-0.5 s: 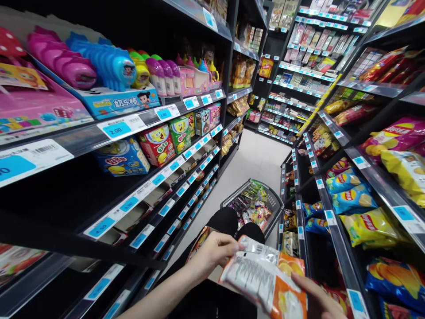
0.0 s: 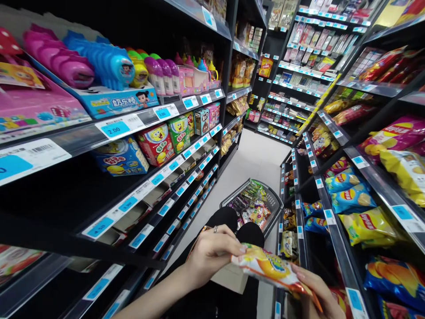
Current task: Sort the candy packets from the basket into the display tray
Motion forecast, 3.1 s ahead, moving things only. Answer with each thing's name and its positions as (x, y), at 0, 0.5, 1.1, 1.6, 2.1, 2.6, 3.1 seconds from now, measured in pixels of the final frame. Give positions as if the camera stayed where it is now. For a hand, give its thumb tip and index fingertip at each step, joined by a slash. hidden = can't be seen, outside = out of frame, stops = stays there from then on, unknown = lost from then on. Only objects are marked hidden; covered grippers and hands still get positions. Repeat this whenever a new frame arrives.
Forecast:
orange candy packet: (274, 269) (267, 284) (265, 259) (277, 263) (274, 222) hidden hidden
orange candy packet: (197, 246) (197, 246) (197, 246) (197, 246) (205, 239) (238, 251) (237, 238)
left hand: (240, 255)/(243, 258) (248, 282)/(252, 243) (259, 278)/(266, 260) (241, 263)/(254, 240) (198, 249)/(202, 252) (231, 235)/(232, 244) (231, 233)/(244, 225)
right hand: (296, 283)/(296, 273) (293, 287)/(299, 286) (309, 255)/(304, 244) (283, 265)/(278, 257) (284, 227)/(281, 227) (269, 256)/(255, 234) (248, 272)/(238, 262)

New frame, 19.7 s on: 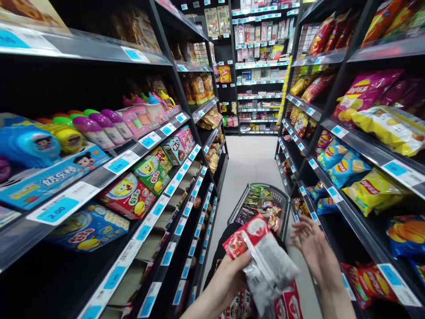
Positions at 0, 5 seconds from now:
red candy packet: (262, 261) (273, 279)
left hand: (253, 254)/(260, 243) (255, 270)/(258, 280)

